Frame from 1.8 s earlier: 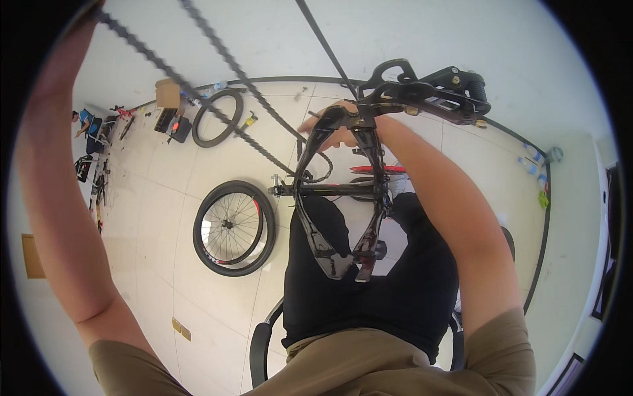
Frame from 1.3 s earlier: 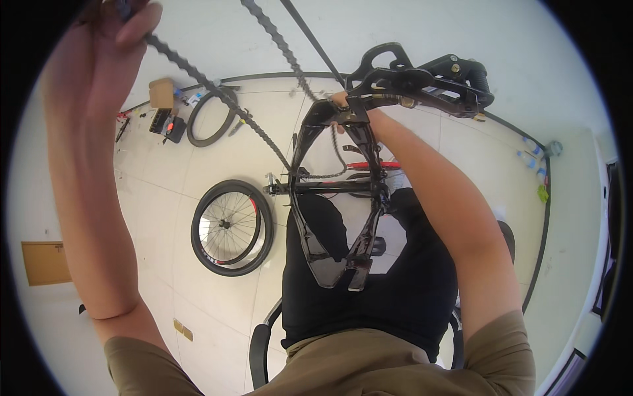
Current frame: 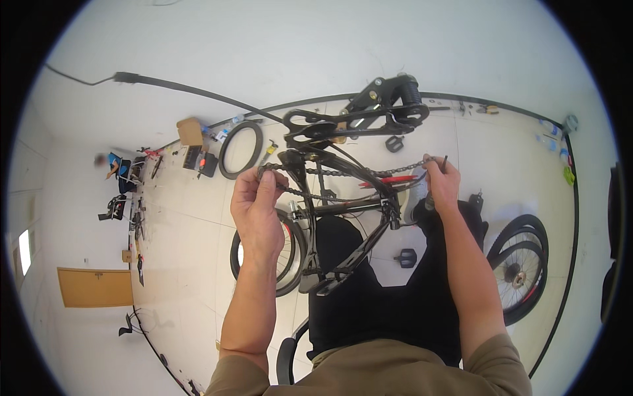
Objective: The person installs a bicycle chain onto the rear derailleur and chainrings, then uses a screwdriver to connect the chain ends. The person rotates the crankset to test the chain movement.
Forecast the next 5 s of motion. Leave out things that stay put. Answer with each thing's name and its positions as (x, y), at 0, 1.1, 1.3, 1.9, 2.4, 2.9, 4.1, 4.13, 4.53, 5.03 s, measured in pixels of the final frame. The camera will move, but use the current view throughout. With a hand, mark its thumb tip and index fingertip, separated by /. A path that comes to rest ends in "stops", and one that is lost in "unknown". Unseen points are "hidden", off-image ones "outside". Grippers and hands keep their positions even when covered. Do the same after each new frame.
bicycle chain: (336, 173) (355, 160) (348, 150) (344, 137) (319, 132) (295, 189) (278, 214) stops
chain tool with grey handle: (432, 193) hidden hidden hidden hidden hidden (420, 208) stops
left hand: (268, 172)/(270, 169) (242, 117)/(243, 116) (255, 125)/(250, 113) (197, 105)/(200, 103) (136, 77)/(151, 75) (148, 143)/(157, 140) (134, 217)/(146, 215) (134, 218)/(147, 215) (139, 226)/(152, 225) (143, 223)/(155, 224)
right hand: (426, 158)/(425, 163) (418, 163)/(415, 172) (421, 160)/(417, 168) (414, 162)/(415, 161) (416, 171)/(417, 169) (416, 176)/(413, 173) (417, 178)/(417, 174) stops

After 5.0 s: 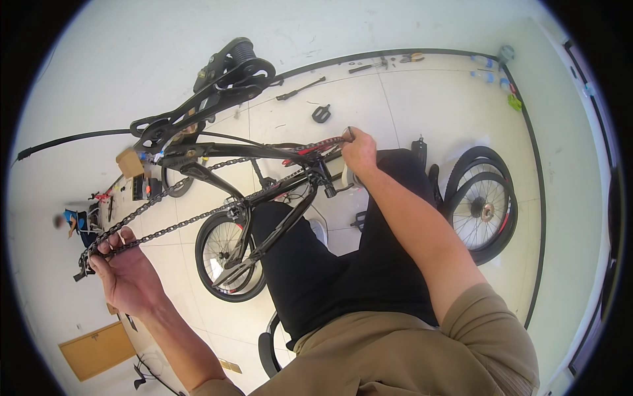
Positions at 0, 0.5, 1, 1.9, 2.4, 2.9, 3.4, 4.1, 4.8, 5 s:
bicycle chain: (203, 216) (206, 211) (208, 209) (209, 205) (196, 164) (207, 196) (203, 197) (205, 206) (199, 170) (198, 167)
chain tool with grey handle: (352, 170) hidden hidden (349, 174) (349, 175) (349, 176) (355, 173) (349, 151) stops
left hand: (91, 262)/(98, 259) (91, 251)/(98, 250) (92, 245)/(99, 242) (93, 241)/(103, 232) (92, 230)/(87, 220) (75, 242)/(80, 234) (78, 252)/(81, 246) (84, 256)/(87, 251) (109, 228)/(103, 217) (108, 220)/(102, 209)

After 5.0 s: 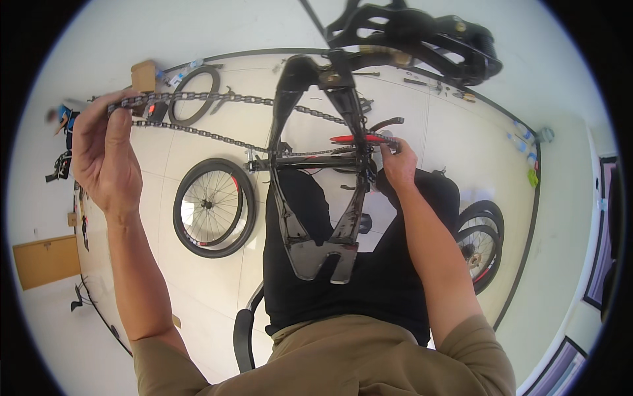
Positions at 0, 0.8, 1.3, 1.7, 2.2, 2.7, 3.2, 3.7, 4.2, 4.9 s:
bicycle chain: (247, 100) (254, 86) (247, 118) (244, 100) (241, 103) (242, 100) (251, 97) (247, 96) (287, 100) (340, 103)
chain tool with grey handle: (390, 150) (392, 147) (392, 148) (390, 147) (386, 151) (380, 175) (387, 185) hidden hidden hidden
left hand: (116, 115)/(115, 96) (134, 99)/(133, 73) (137, 111)/(149, 71) (107, 94)/(124, 87) (88, 119)/(128, 89) (103, 114)/(123, 98) (100, 112)/(118, 103) (102, 121)/(116, 101) (112, 99)/(125, 88) (149, 71)/(161, 58)
right hand: (383, 144)/(390, 142) (382, 144)/(396, 144) (378, 144)/(392, 146) (377, 144)/(390, 145) (375, 144)/(388, 144) (370, 144)/(378, 143) (395, 156)/(398, 149) (373, 143)/(375, 128) (376, 138)/(376, 133) (404, 138)/(405, 131)

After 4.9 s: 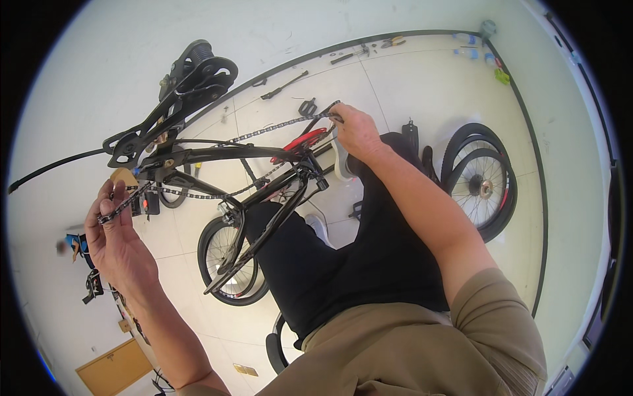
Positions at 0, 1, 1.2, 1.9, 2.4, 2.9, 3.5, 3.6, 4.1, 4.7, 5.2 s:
bicycle chain: (239, 139) (252, 143) (250, 142) (213, 163) (211, 164) (216, 198) (217, 197) (216, 198) (202, 207) (207, 204) (200, 227)
chain tool with grey handle: hidden hidden hidden (341, 144) (338, 173) (332, 152) (331, 153) (330, 154) (332, 157) (337, 173) (336, 176)
left hand: (102, 206)/(106, 193) (104, 211)/(108, 197) (100, 224)/(106, 215) (80, 237)/(86, 229) (81, 235)/(87, 227) (85, 238)/(87, 230) (93, 239)/(96, 230) (93, 240)/(94, 231) (93, 236)/(88, 227) (86, 225)/(89, 213) (119, 253)/(122, 245)
right hand: (336, 121)/(333, 114) (328, 119)/(329, 114) (326, 120)/(327, 116) (341, 135)/(336, 131) (329, 147)/(326, 140) (323, 140)/(327, 138) (323, 142)/(327, 138) (324, 142)/(327, 138) (329, 145)/(327, 141) (328, 145)/(327, 144) (327, 149)/(323, 148)

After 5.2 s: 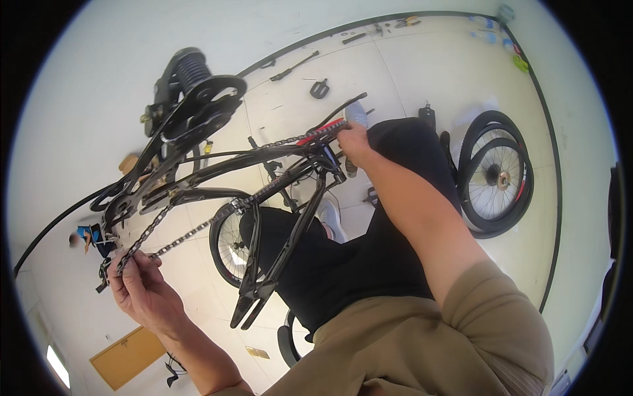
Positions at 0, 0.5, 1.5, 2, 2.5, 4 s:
bicycle chain: (208, 224) (197, 228) (153, 233) (193, 217) (212, 208) (240, 155)
black and red bicycle frame: (282, 180) (282, 180) (282, 180) (291, 179) (279, 189) (257, 150)
chain tool with grey handle: (350, 161) (352, 154) (365, 151) (361, 169) (346, 178) (326, 157)
left hand: (125, 262)/(127, 254) (118, 271)/(116, 258) (148, 279)/(140, 273) (176, 257)/(171, 252) (204, 232)/(200, 230) (219, 174)/(219, 173)
right hand: (340, 134)/(337, 132) (348, 128)/(344, 128) (364, 123)/(364, 114) (356, 149)/(351, 138) (346, 186)/(335, 158) (298, 132)/(301, 124)

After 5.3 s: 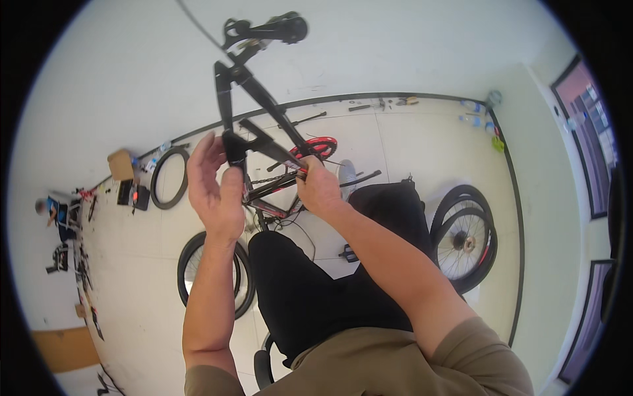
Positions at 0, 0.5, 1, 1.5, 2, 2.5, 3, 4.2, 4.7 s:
chain tool with grey handle: hidden (311, 207) (333, 221) (353, 192) (340, 223) (345, 202) (316, 234) (328, 225) (332, 228)
red and black crankset: (315, 151) (315, 151) (315, 151) (307, 137) stops
left hand: (234, 161)/(214, 138) (244, 104)/(234, 112) (245, 81)/(235, 86) (251, 80)/(238, 90) (253, 82)/(238, 94) (251, 83)/(238, 91) stops
right hand: (298, 179)/(303, 165) (310, 206)/(313, 180) (330, 200)/(329, 203) (350, 162)/(347, 155) (339, 200)/(336, 198) (350, 182)/(348, 175) (304, 218)/(290, 211) (326, 208)/(326, 208) (325, 206)/(328, 209)

